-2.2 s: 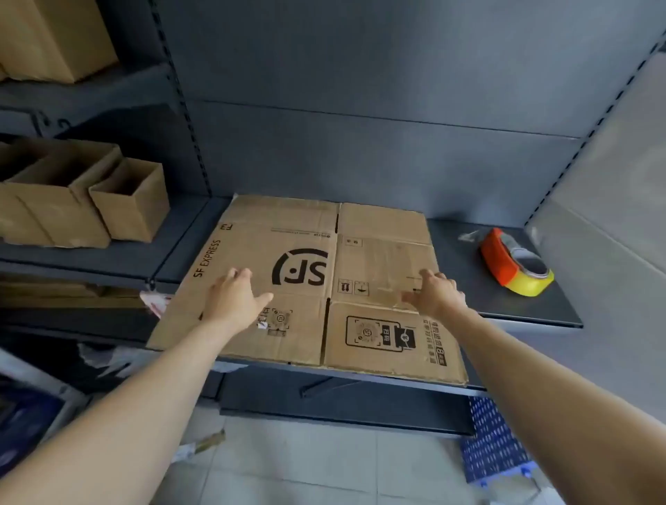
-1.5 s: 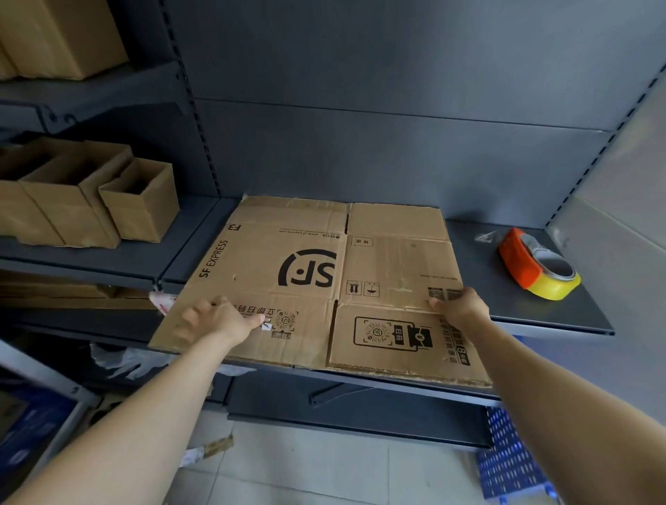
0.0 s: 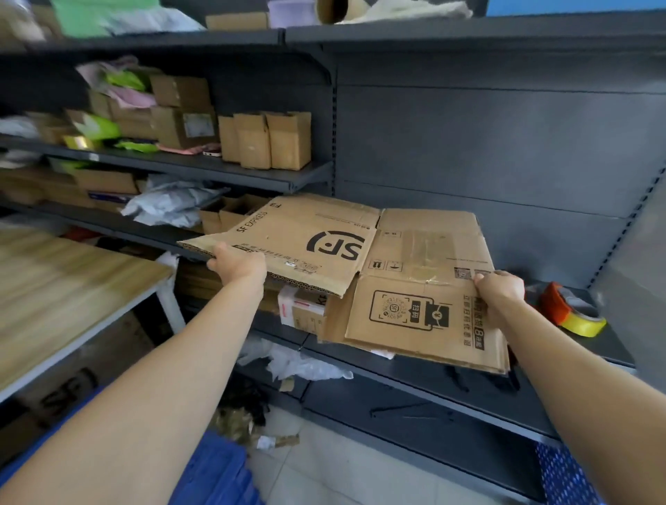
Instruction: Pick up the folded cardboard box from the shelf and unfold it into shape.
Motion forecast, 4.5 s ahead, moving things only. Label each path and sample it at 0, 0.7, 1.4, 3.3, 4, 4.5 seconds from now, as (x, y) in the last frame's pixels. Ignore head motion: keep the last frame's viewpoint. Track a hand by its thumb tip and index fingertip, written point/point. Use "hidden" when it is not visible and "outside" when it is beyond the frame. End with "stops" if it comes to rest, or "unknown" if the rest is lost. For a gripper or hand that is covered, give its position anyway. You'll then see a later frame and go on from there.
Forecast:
brown SF Express cardboard box: (364, 271) (195, 384) outside outside outside outside
left hand: (258, 257)/(227, 246) outside unknown
right hand: (479, 275)/(480, 274) (317, 306)/(315, 304) (101, 446)/(123, 430) outside outside outside

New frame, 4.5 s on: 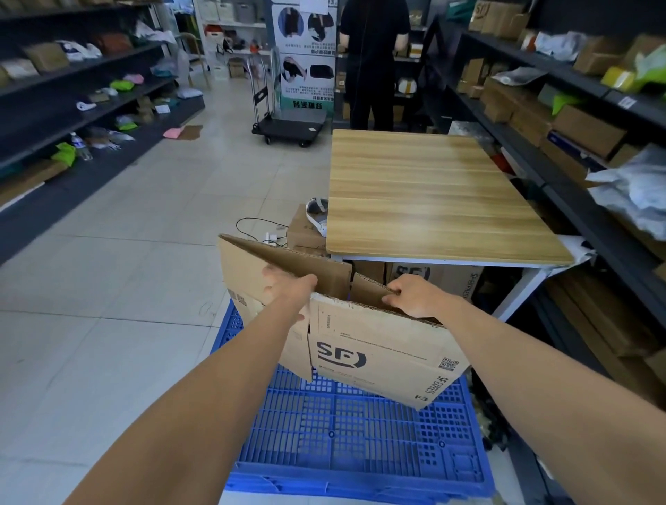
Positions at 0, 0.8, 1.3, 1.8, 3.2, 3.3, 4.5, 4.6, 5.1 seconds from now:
brown SF Express cardboard box: (339, 327) (361, 340) (375, 347) (367, 348) (348, 344) (348, 343) (348, 348) (349, 348) (356, 351)
left hand: (313, 286)/(270, 267) (273, 307)/(281, 293) (290, 313)/(290, 290) (296, 327)/(302, 283) (296, 365)/(309, 358) (295, 357)/(308, 356) (310, 327)/(318, 307) (311, 327)/(319, 308) (355, 292)/(369, 285)
right hand: (383, 297)/(402, 303) (431, 289)/(434, 299) (443, 298)/(434, 302) (439, 285)/(438, 296) (387, 307)/(392, 308) (391, 286)/(399, 293) (398, 330)/(411, 322) (399, 330)/(410, 324) (434, 301)/(435, 288)

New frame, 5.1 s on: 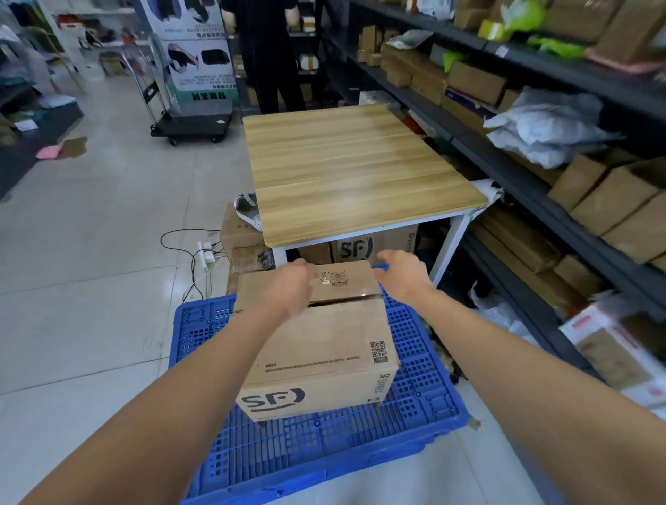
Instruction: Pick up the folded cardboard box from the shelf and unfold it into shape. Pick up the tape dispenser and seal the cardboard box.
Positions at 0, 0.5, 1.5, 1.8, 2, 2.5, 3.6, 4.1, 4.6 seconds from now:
orange tape dispenser with yellow tape roll: hidden hidden hidden outside outside outside (498, 271) (411, 256) (315, 267)
left hand: (302, 280)/(315, 269) outside unknown
right hand: (380, 267)/(378, 255) outside unknown

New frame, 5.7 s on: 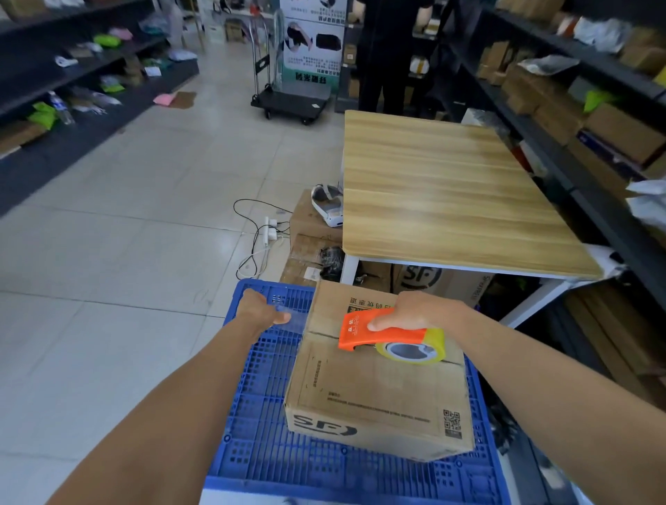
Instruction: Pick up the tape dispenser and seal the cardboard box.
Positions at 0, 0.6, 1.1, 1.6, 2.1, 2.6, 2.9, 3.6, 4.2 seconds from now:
orange tape dispenser with yellow tape roll: (393, 335) (386, 338) (385, 338) (385, 338) (389, 340) (490, 354) (538, 367) (541, 383) (508, 375)
left hand: (290, 318)/(263, 304) (291, 320)/(246, 320) (298, 336)/(263, 315) (297, 328)/(297, 336) (326, 322)/(306, 329) (325, 322)/(313, 334) stops
right hand: (366, 323)/(395, 326) (357, 327)/(384, 325) (356, 326)/(381, 325) (357, 327)/(383, 327) (359, 332)/(389, 327) (463, 349)/(490, 351) (512, 360)/(539, 365) (511, 376)/(543, 375) (486, 374)/(502, 359)

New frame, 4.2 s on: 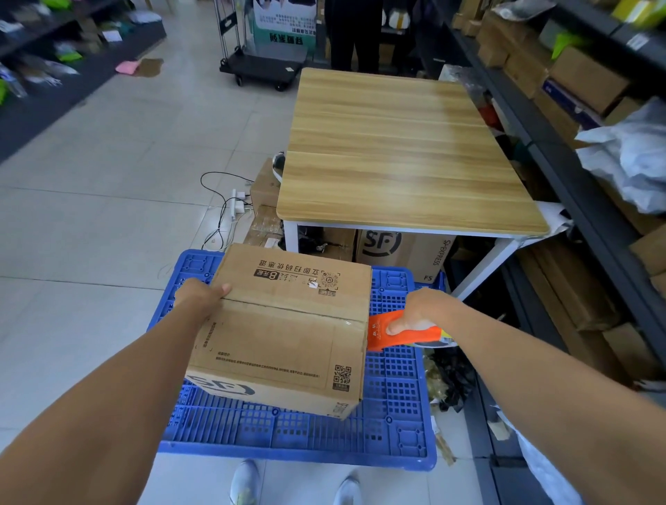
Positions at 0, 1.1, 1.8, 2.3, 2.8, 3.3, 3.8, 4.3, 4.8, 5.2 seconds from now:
brown SF Express cardboard box: (286, 331) (288, 332) (284, 329) (303, 336) (319, 334) stops
orange tape dispenser with yellow tape roll: (410, 330) (364, 264) (344, 263) (380, 318) (400, 289) (350, 259) (379, 242) (369, 222) (360, 213) (406, 222)
left hand: (230, 285)/(210, 298) (233, 293)/(205, 297) (206, 331)/(156, 348) (234, 295)/(219, 274) (309, 243)/(316, 243) (324, 240)/(318, 237) (346, 221)/(351, 225) (296, 211)/(299, 208) (285, 216)/(284, 218) (253, 224)/(248, 226)
right hand: (384, 330)/(411, 315) (344, 249)/(373, 263) (327, 269)/(324, 241) (365, 319)/(368, 322) (398, 307)/(391, 299) (350, 281)/(340, 274) (388, 256)/(365, 252) (367, 211)/(366, 222) (345, 190)/(365, 221) (386, 214)/(411, 225)

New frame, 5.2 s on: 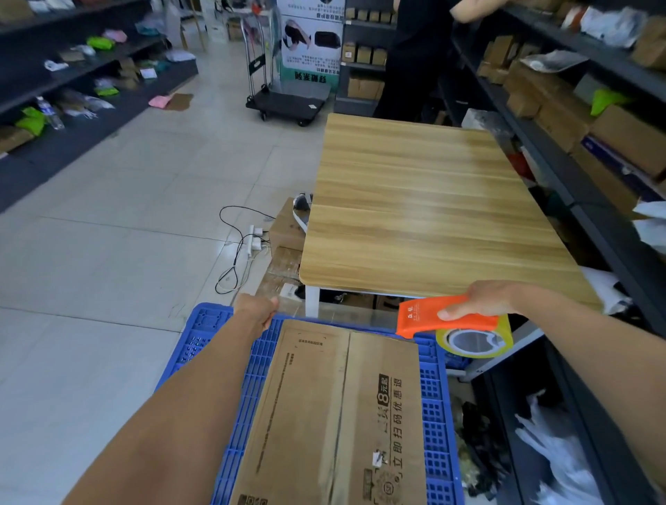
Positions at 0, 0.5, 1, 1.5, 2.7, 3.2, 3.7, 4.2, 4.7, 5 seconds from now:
orange tape dispenser with yellow tape roll: (456, 324) (451, 331) (451, 328) (442, 315) (429, 335) (433, 334) (539, 349) (470, 350) (440, 359) (439, 356)
left hand: (275, 302)/(270, 308) (282, 307)/(276, 313) (276, 294)/(272, 301) (259, 284)/(262, 295) (281, 317)/(258, 327) (350, 323)/(291, 298) (349, 322)/(292, 291) (350, 324)/(291, 292) (330, 320)/(283, 304) (315, 308)/(306, 331)
right hand: (433, 316)/(459, 323) (429, 327)/(448, 330) (427, 322)/(450, 325) (417, 309)/(442, 310) (404, 331)/(429, 330) (410, 329)/(434, 333) (515, 348)/(537, 349) (453, 355)/(481, 344) (421, 359)/(440, 361) (430, 342)/(445, 364)

